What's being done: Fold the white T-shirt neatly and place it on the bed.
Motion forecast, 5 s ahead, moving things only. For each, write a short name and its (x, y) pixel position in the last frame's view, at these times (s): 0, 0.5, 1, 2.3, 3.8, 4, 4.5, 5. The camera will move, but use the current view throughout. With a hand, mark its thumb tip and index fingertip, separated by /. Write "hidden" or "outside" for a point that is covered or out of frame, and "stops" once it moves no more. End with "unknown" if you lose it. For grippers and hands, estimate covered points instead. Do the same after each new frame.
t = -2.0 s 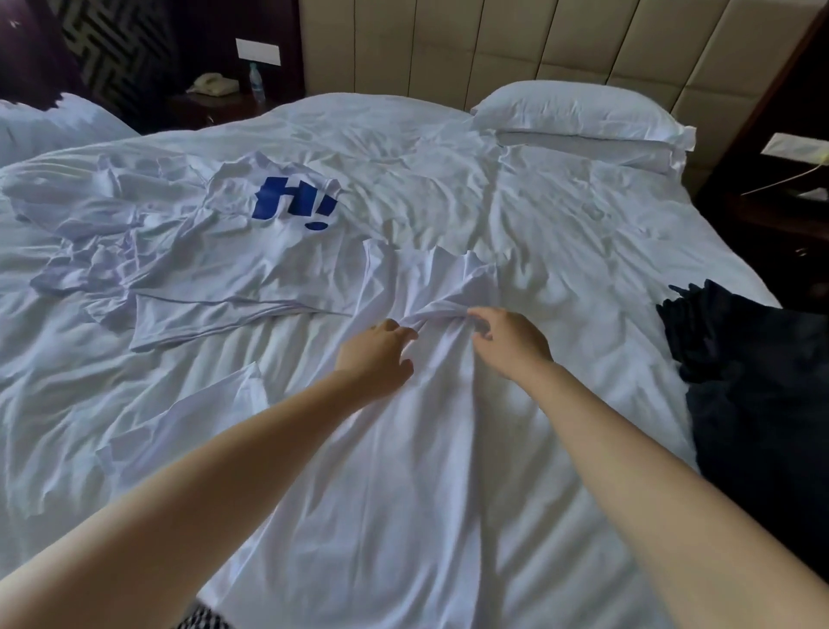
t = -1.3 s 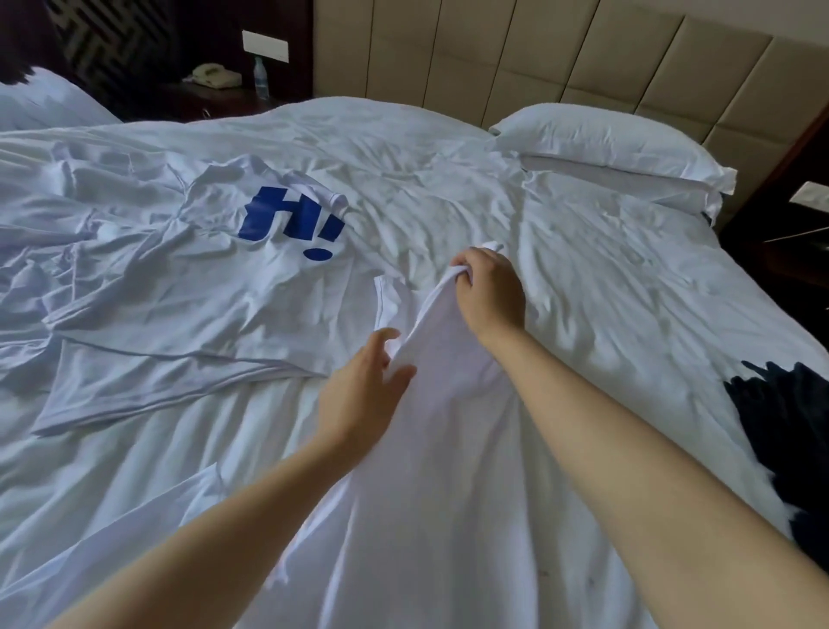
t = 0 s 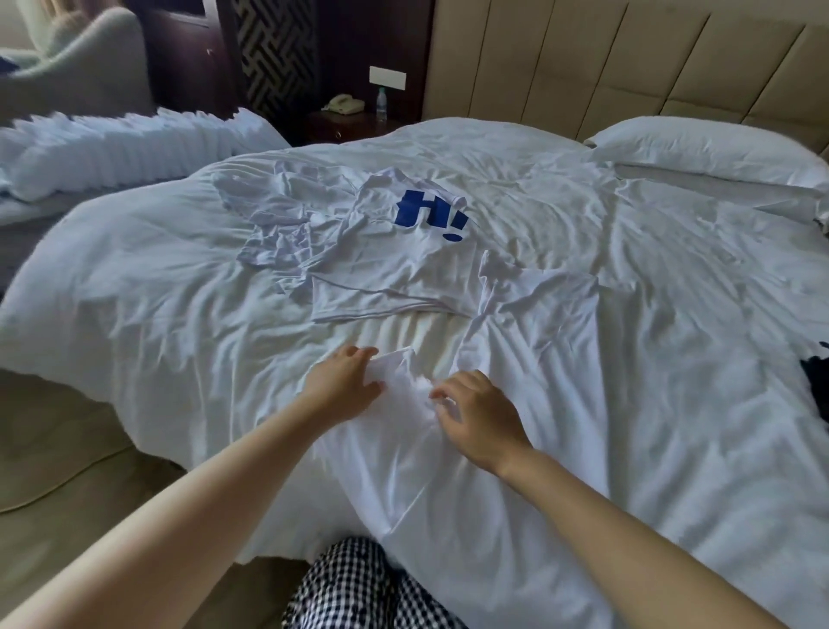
plain white T-shirt: (505, 434) (503, 444) (499, 451) (531, 447) (528, 469) (528, 476) (540, 511) (547, 484)
left hand: (382, 381)/(375, 346) (377, 408)/(349, 368) (382, 373)/(370, 386) (479, 496)/(476, 453) (420, 576)/(465, 534) (422, 563)/(460, 538) (432, 566)/(445, 558) outside/(462, 566)
right hand: (439, 407)/(432, 401) (420, 458)/(416, 434) (427, 461)/(413, 428) (535, 486)/(532, 441) outside/(547, 580) outside/(549, 584) (601, 606)/(585, 625) (621, 515)/(602, 545)

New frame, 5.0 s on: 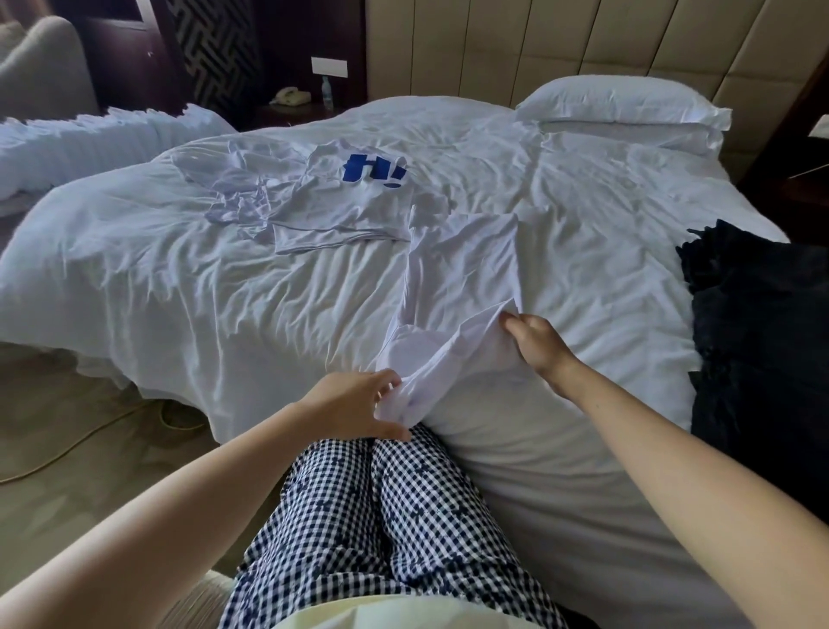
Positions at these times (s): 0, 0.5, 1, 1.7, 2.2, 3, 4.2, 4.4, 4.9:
plain white T-shirt: (453, 311) (456, 314) (457, 304) (459, 277) (458, 282) (462, 279) (485, 193) (493, 165) (511, 187)
left hand: (413, 435)/(402, 382) (405, 421)/(403, 377) (382, 366)/(383, 354) (409, 245)/(404, 254) (406, 254)/(395, 269) (404, 335)/(411, 312) (412, 133)/(417, 134) (421, 30)/(424, 35) outside/(460, 22)
right hand: (502, 317)/(490, 338) (505, 316)/(500, 337) (516, 306)/(501, 327) (527, 250)/(516, 270) (508, 277)/(512, 290) (507, 352)/(490, 331) (572, 153)/(576, 148) (615, 57)/(626, 69) (679, 2)/(683, 16)

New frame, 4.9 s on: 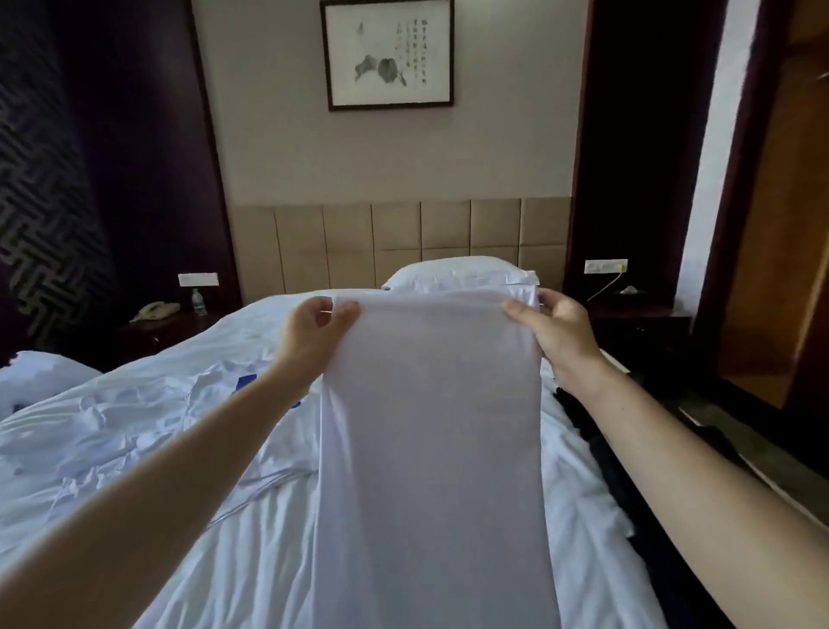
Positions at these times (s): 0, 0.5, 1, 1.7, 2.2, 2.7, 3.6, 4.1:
plain white T-shirt: (431, 454) (427, 317) (448, 468) (442, 534) (438, 548) (438, 532) (500, 408) (508, 426)
left hand: (354, 301)/(345, 324) (360, 231)/(355, 237) (375, 420)/(373, 425) (381, 463)/(380, 471) (381, 470)/(368, 472) (392, 506)/(375, 482) (465, 393)/(462, 374) (476, 426)/(470, 411)
right hand: (504, 304)/(509, 306) (492, 233)/(494, 236) (509, 407)/(517, 419) (485, 452)/(496, 467) (472, 465)/(483, 457) (481, 503)/(478, 472) (543, 392)/(532, 370) (540, 425)/(532, 419)

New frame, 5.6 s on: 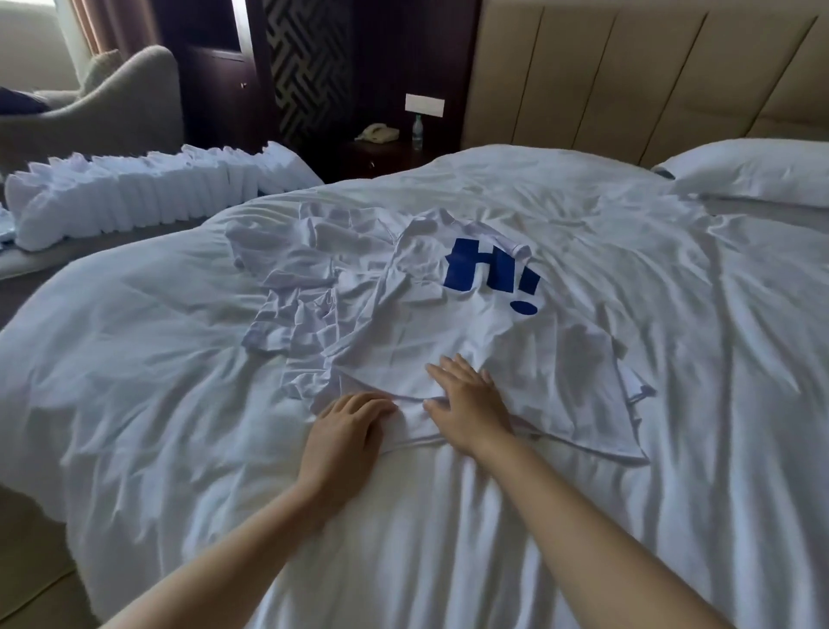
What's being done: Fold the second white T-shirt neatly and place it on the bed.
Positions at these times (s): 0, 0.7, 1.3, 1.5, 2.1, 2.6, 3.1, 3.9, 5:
white T-shirt with blue H! print: (473, 331) (480, 390) (606, 553) (649, 592) outside outside outside outside outside
left hand: (377, 423)/(391, 411) (466, 576)/(465, 541) outside outside outside outside outside outside outside
right hand: (430, 393)/(426, 361) (532, 547)/(547, 584) outside outside outside outside outside outside outside

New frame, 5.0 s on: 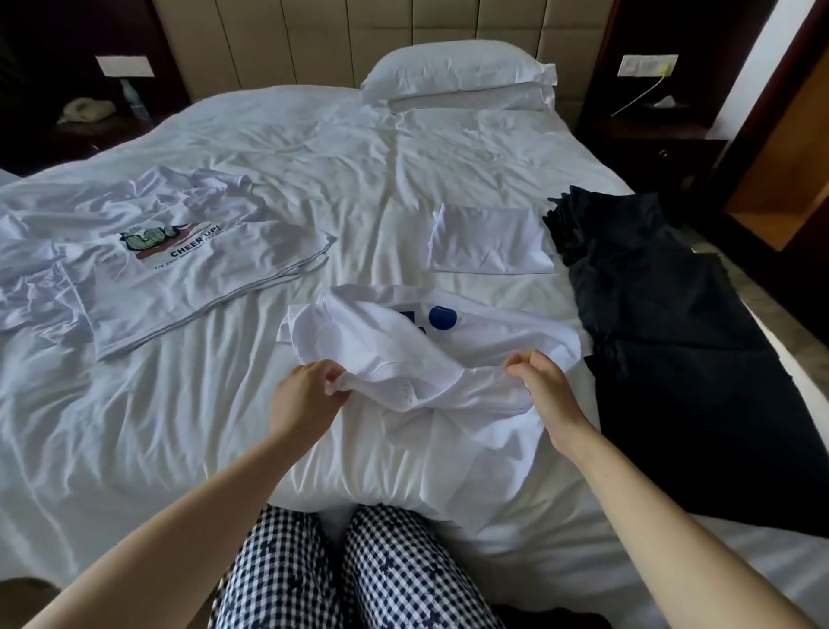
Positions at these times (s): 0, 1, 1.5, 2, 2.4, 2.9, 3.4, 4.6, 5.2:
white T-shirt with blue H! print: (447, 370) (441, 354) (389, 290) (333, 164) (284, 152) outside (306, 216) (326, 318) (330, 323)
left hand: (347, 381)/(342, 380) (286, 266)/(296, 280) outside/(144, 14) unknown
right hand: (509, 370)/(506, 369) (505, 282)/(502, 284) (517, 28)/(506, 39) unknown

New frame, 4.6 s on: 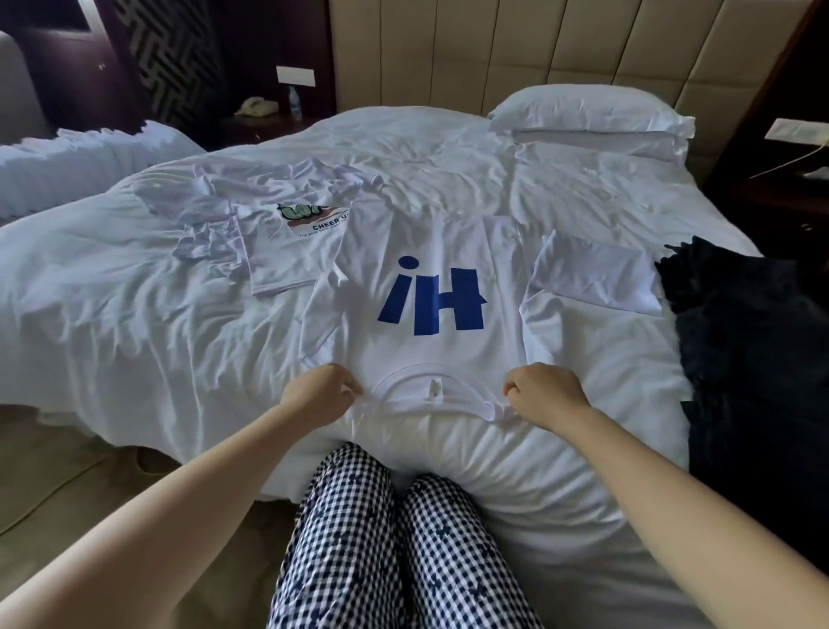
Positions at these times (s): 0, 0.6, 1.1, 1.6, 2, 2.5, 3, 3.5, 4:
left hand: (347, 387)/(362, 389) (292, 310)/(297, 308) (314, 317)/(304, 320) (214, 275)/(210, 277) (215, 326)/(208, 310) (257, 329)/(257, 313) (341, 352)/(329, 324) (510, 393)/(509, 364) (552, 389)/(548, 363)
right hand: (523, 384)/(507, 393) (338, 272)/(336, 270) (331, 298)/(336, 297) (290, 267)/(293, 257) (280, 291)/(270, 285) (272, 323)/(269, 299) (391, 351)/(383, 339) (572, 373)/(548, 359) (566, 380)/(559, 367)

